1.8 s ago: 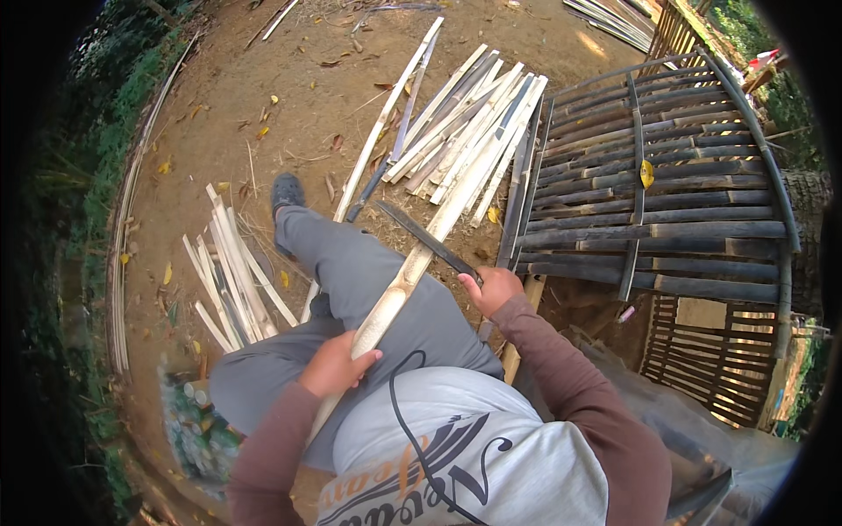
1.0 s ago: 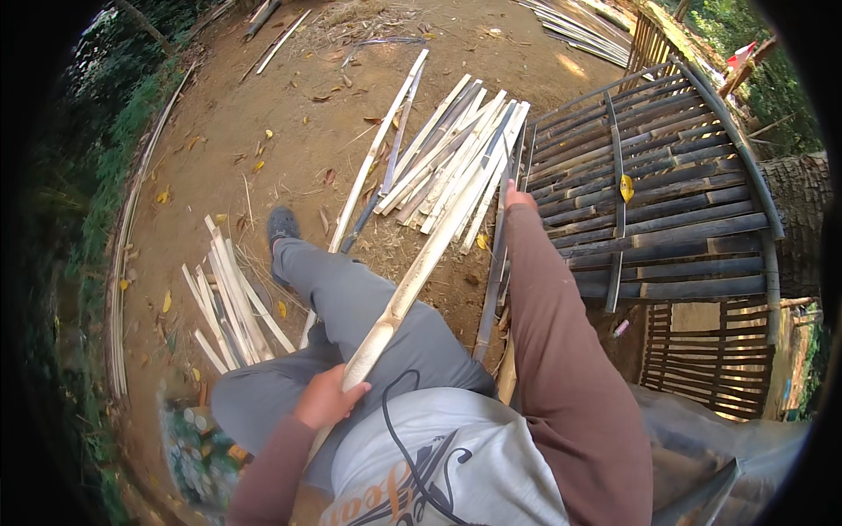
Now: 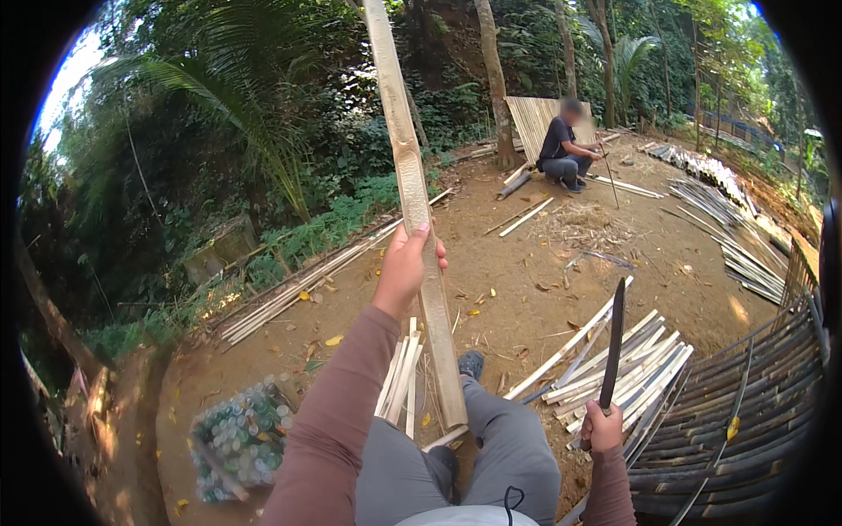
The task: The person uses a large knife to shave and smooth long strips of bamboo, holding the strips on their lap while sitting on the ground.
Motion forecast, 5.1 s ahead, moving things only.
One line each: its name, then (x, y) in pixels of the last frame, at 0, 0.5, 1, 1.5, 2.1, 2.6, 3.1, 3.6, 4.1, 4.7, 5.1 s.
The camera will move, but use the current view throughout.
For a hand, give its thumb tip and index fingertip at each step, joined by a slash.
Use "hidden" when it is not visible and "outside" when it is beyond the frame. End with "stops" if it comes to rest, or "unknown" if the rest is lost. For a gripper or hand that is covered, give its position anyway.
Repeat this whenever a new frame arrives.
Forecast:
large knife with wooden handle: (610, 368) (621, 373) (615, 378) (613, 383) (603, 296) (591, 332) (568, 335) (555, 346) (558, 355) (549, 353) (568, 357)
pale bamboo strip: (416, 210) (376, 213) (375, 198) (354, 213) (387, 262) (409, 299) (404, 305) (423, 317) (439, 325) (443, 331) (445, 331)
left hand: (426, 222)/(435, 222) (368, 201)/(359, 169) (364, 191)/(347, 165) (329, 208)/(312, 190) (342, 245)/(328, 224) (369, 288)/(353, 265) (372, 298)/(354, 276) (395, 312)/(377, 287) (429, 322)/(406, 303) (444, 330)/(420, 308) (451, 332)/(429, 311)
right hand: (588, 401)/(589, 410) (599, 403)/(600, 415) (595, 408)/(595, 420) (594, 411)/(596, 423) (611, 351)/(593, 379) (605, 349)/(576, 386) (586, 349)/(559, 387) (577, 361)/(552, 399) (579, 365)/(556, 398) (566, 367)/(543, 403) (580, 363)/(559, 396)

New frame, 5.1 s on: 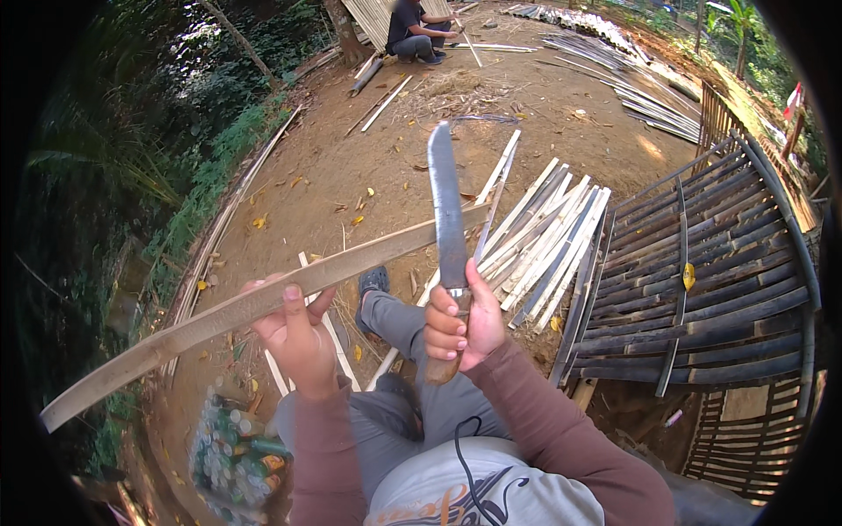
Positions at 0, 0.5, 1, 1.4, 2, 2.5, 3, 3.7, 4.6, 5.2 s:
large knife with wooden handle: (451, 256) (448, 260) (511, 219) (539, 221) (469, 265) (447, 281) (468, 266) (445, 277) (468, 265) (441, 280)
pale bamboo strip: (279, 292) (286, 298) (289, 287) (337, 268) (315, 274) (291, 292) (299, 287) (283, 288) (293, 278) (295, 294)
left hand: (284, 291)/(253, 276) (300, 295)/(267, 280) (322, 275)/(292, 256) (204, 314)/(212, 298) (195, 322)/(200, 301) (189, 331)/(191, 314) (197, 321)/(199, 306) (239, 304)/(240, 287) (231, 296)/(231, 280) (280, 294)/(279, 277)
right hand: (472, 258)/(457, 311) (473, 260)/(455, 313) (474, 227)/(474, 238) (500, 220)/(502, 233) (493, 263)/(475, 311) (470, 282)/(455, 325) (487, 266)/(471, 308) (467, 277)/(452, 321) (488, 262)/(473, 303) (464, 275)/(451, 321)

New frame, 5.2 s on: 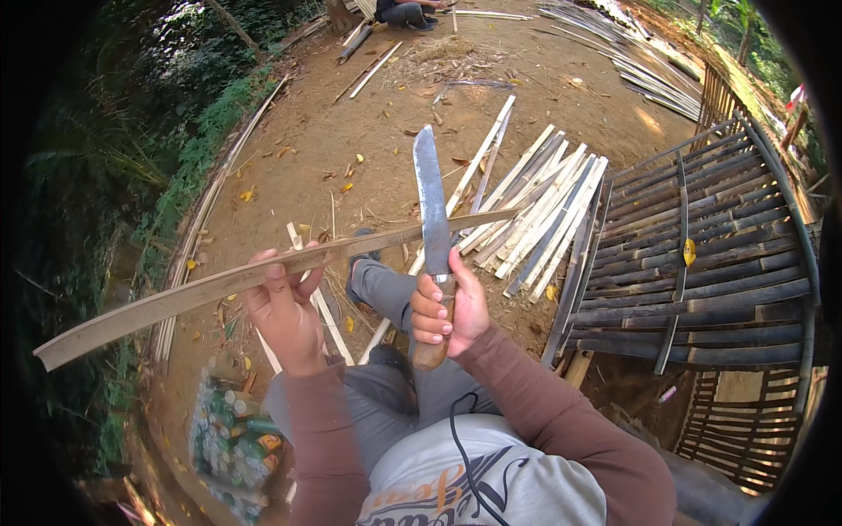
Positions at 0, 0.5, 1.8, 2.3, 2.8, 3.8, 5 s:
large knife with wooden handle: (437, 247) (441, 240) (470, 119) (481, 162) (462, 321) (475, 261) (451, 231)
pale bamboo strip: (279, 267) (282, 266) (373, 134) (400, 203) (453, 299) (453, 272) (374, 290)
left hand: (263, 268)/(262, 250) (275, 263)/(273, 248) (300, 87)/(292, 100) (407, 297)/(421, 292) (431, 361)/(448, 355) (423, 370)/(440, 360) (364, 377)/(388, 368)
right hand: (462, 242)/(448, 292) (463, 236)/(444, 283) (409, 189)/(437, 188) (470, 185)/(463, 218) (487, 343)/(502, 348) (495, 290)/(510, 300) (463, 248)/(486, 262)

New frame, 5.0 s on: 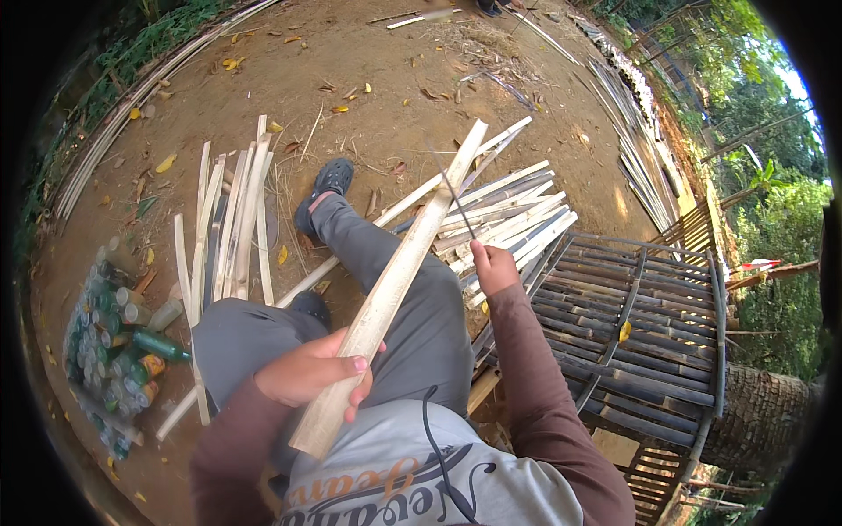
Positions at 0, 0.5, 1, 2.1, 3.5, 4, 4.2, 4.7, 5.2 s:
large knife with wooden handle: (463, 220) (425, 303) (456, 292) (419, 273) (447, 263) (498, 255) (523, 267) (468, 292) (538, 297)
pale bamboo strip: (410, 256) (430, 309) (452, 318) (418, 274) (435, 301) (442, 308) (444, 304) (440, 313) (325, 166)
left hand: (370, 358)/(384, 348) (389, 373)/(403, 373) (425, 365)/(434, 364) (378, 340)/(389, 338) (399, 362)/(407, 360) (390, 373)/(394, 373) (364, 384)/(370, 383) (322, 398)/(326, 394) (190, 317)/(193, 284)
right hand: (470, 243)/(477, 264) (452, 339)/(471, 342) (470, 330)/(479, 340) (438, 300)/(448, 303) (459, 295)/(465, 307) (499, 275)/(497, 295) (521, 276)/(504, 288) (483, 316)/(491, 324) (539, 308)/(527, 330)

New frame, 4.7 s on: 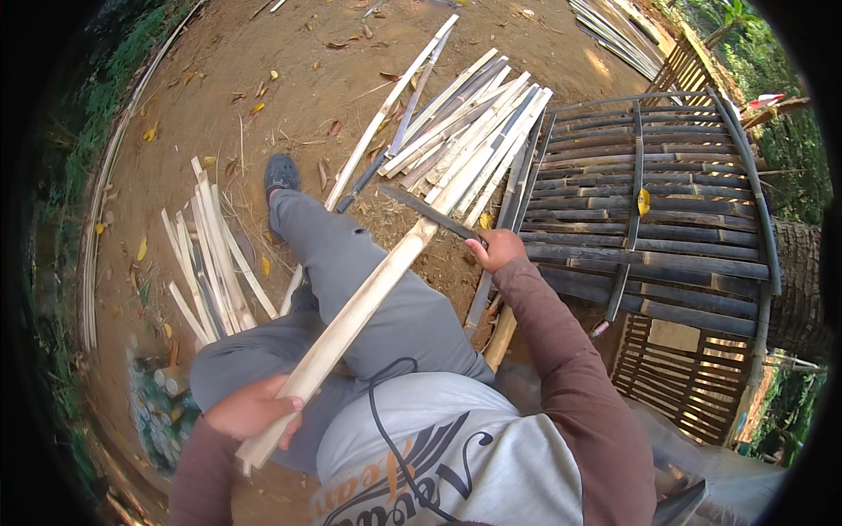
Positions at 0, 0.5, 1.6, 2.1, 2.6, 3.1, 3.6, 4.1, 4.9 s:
large knife with wooden handle: (442, 220) (531, 191) (468, 236) (432, 185) (420, 190) (414, 153) (448, 12) hidden (453, 29)
pale bamboo strip: (392, 267) (199, 200) hidden hidden hidden hidden hidden hidden hidden
bamboo strip with dark outer skin: (500, 139) (500, 139) (500, 139) (500, 139) (500, 139) (490, 134) (420, 101) (396, 95) (381, 108)
left hand: (298, 403)/(309, 395) (169, 384)/(160, 358) (169, 325)/(181, 337) (198, 336)/(198, 334) (206, 338)/(209, 337) (208, 321)/(209, 319) (310, 221)/(310, 201) (408, 129)/(393, 105) (401, 107)/(381, 101)
right hand: (467, 240)/(484, 243) (537, 204)/(534, 231) (456, 257)/(458, 266) (429, 213)/(435, 217) (439, 223)/(441, 216) (440, 193)/(439, 191) (432, 88)/(426, 82) outside (427, 98)/(420, 99)

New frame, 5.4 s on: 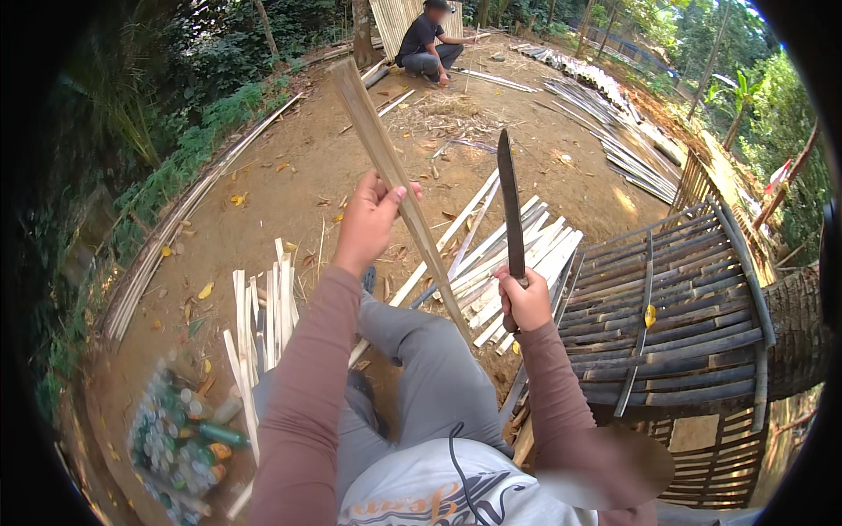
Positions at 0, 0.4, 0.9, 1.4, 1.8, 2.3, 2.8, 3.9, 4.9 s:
large knife with wooden handle: (513, 234) (544, 237) (580, 196) (507, 252) (578, 259) (538, 279) (543, 296) (626, 291) (663, 286)
bamboo strip with dark outer skin: (405, 204) (344, 91) (383, 247) (376, 310) (363, 373) (376, 392) (363, 409) (469, 369) (465, 329)
left hand: (400, 188)/(401, 170) (375, 49)/(386, 33) (412, 260)/(428, 242) (401, 314)/(413, 297) (401, 348)/(411, 339) (427, 364)/(437, 358) (368, 389)/(366, 344) (258, 460)/(228, 446) (244, 444)/(212, 437)
right hand: (502, 276)/(498, 279) (521, 273)/(521, 277) (521, 222)/(528, 228) (467, 281)/(479, 282) (547, 290)/(556, 296) (519, 303)/(516, 302) (518, 312)/(523, 310) (609, 300)/(605, 305) (659, 307)/(631, 306)

